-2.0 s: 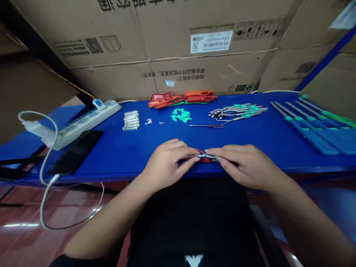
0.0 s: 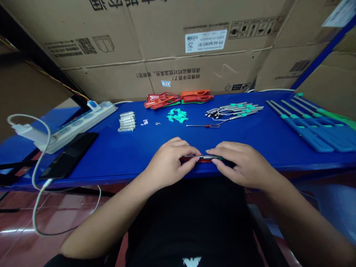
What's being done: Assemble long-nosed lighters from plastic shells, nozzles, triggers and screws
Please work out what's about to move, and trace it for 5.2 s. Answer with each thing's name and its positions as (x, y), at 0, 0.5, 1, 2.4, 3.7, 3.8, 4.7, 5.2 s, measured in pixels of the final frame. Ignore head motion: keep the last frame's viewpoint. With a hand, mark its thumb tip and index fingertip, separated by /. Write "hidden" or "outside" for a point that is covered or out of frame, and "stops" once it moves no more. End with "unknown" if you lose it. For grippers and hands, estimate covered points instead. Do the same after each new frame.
red lighter shell with metal nozzle: (204, 159) (205, 159) (205, 160) (195, 156) (191, 160) (191, 159) (191, 159) (187, 159)
left hand: (199, 159)/(202, 157) (202, 156)/(205, 156) (202, 159)/(206, 158) (191, 162)/(196, 162) (189, 166)/(188, 163) (190, 168)/(188, 163) (186, 165)/(190, 162) (176, 164)/(178, 164)
right hand: (216, 161)/(205, 154) (215, 158)/(206, 157) (214, 160)/(207, 158) (206, 165)/(199, 159) (204, 161)/(201, 162) stops

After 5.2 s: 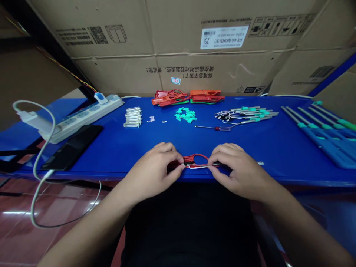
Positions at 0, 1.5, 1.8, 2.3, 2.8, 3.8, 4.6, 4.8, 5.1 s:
left hand: (183, 166)/(184, 166) (185, 161)/(187, 163) (183, 166)/(187, 165) (184, 167)/(191, 163) (197, 170)/(199, 169) (196, 169)/(198, 171) (193, 166)/(197, 166) (188, 161)/(196, 165) (195, 168)/(199, 168)
right hand: (213, 167)/(210, 169) (194, 160)/(188, 163) (194, 162)/(186, 164) (215, 169)/(208, 167) (210, 168)/(206, 170) (208, 167)/(206, 171) stops

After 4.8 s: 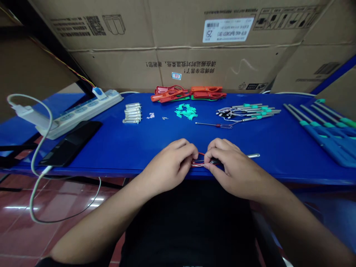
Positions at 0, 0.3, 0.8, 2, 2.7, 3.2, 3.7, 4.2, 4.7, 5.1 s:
red lighter shell with metal nozzle: (199, 161) (200, 161) (200, 161) (198, 162) (199, 161) (199, 162) (196, 162) (198, 161) (191, 163) (191, 163)
left hand: (189, 158)/(197, 162) (196, 165)/(200, 165) (197, 165)/(198, 168) (192, 170)/(197, 171) (191, 169)/(196, 171) (191, 169)/(195, 171) (190, 169)/(193, 159) (191, 170)/(196, 168) (174, 108)/(178, 105) (178, 116)/(181, 116)
right hand: (210, 162)/(208, 167) (209, 162)/(207, 167) (208, 160)/(206, 164) (212, 166)/(208, 168) (213, 167)/(210, 168) (214, 165)/(211, 167) (212, 165)/(209, 166) (211, 168)/(208, 161) (207, 105)/(204, 105) (202, 117)/(200, 116)

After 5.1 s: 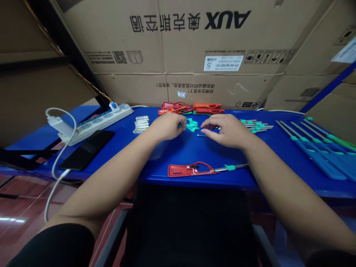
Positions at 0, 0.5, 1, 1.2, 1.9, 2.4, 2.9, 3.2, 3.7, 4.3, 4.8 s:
green plastic trigger: (203, 131) (198, 164) (202, 168) (202, 168) (199, 168) stops
left hand: (182, 129)/(185, 129) (200, 170)/(206, 151) (194, 176)/(196, 168) (194, 177)/(198, 166) (194, 177)/(199, 167) (194, 176)/(201, 176) (193, 176)/(200, 178) (193, 176)/(200, 178) (194, 175)/(198, 175) (194, 174)/(198, 177) (193, 178)/(197, 180)
right hand: (203, 131)/(201, 129) (209, 167)/(206, 169) (212, 170)/(208, 173) (214, 170)/(211, 174) (210, 170)/(207, 174) (207, 171)/(205, 173) (208, 171)/(208, 178) (208, 173)/(208, 180) (205, 170)/(209, 179) (204, 172)/(206, 176) (200, 172)/(207, 176)

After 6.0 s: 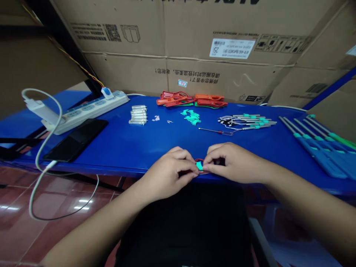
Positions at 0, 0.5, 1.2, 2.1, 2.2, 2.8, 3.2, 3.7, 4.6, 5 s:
left hand: (197, 173)/(201, 176) (193, 173)/(197, 164) (194, 173)/(197, 176) (193, 173)/(193, 164) (194, 173)/(193, 165) (194, 173)/(194, 164) (193, 172)/(192, 165) (198, 181)/(195, 159) (199, 175)/(202, 169) (198, 174)/(200, 168)
right hand: (203, 168)/(204, 171) (207, 168)/(207, 173) (203, 169)/(205, 170) (205, 167)/(192, 164) (205, 167)/(193, 167) (204, 165)/(194, 163) (205, 164)/(199, 160) (211, 172)/(208, 168) (212, 169)/(210, 169) (212, 168)/(211, 167)

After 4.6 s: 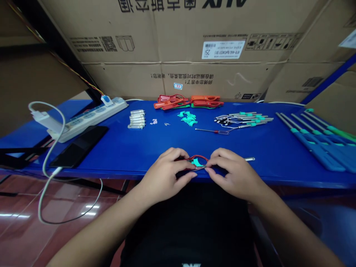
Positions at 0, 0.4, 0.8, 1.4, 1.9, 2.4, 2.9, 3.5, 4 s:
red lighter shell with metal nozzle: (193, 163) (193, 162) (195, 157) (189, 156) stops
green plastic trigger: (196, 162) (196, 162) (198, 155) stops
white cylindrical gas tank: hidden hidden hidden hidden (138, 126) (139, 122) (145, 102) (186, 115) (190, 120)
tiny pink plastic piece: hidden hidden hidden hidden hidden hidden (150, 123) (195, 119) (194, 122)
left hand: (195, 174)/(198, 168) (194, 174)/(196, 168) (194, 163)/(195, 163) (144, 119)/(143, 117) (140, 131)/(140, 128) (139, 126)/(138, 124) (147, 104)/(150, 106) (189, 118)/(191, 118) (189, 125)/(192, 121)
right hand: (208, 168)/(206, 169) (208, 168)/(207, 167) (208, 161)/(206, 162) (186, 118)/(182, 118) (175, 128)/(171, 125) (151, 126)/(152, 124) (158, 133)/(159, 134) (196, 124)/(194, 123) (197, 125)/(193, 124)

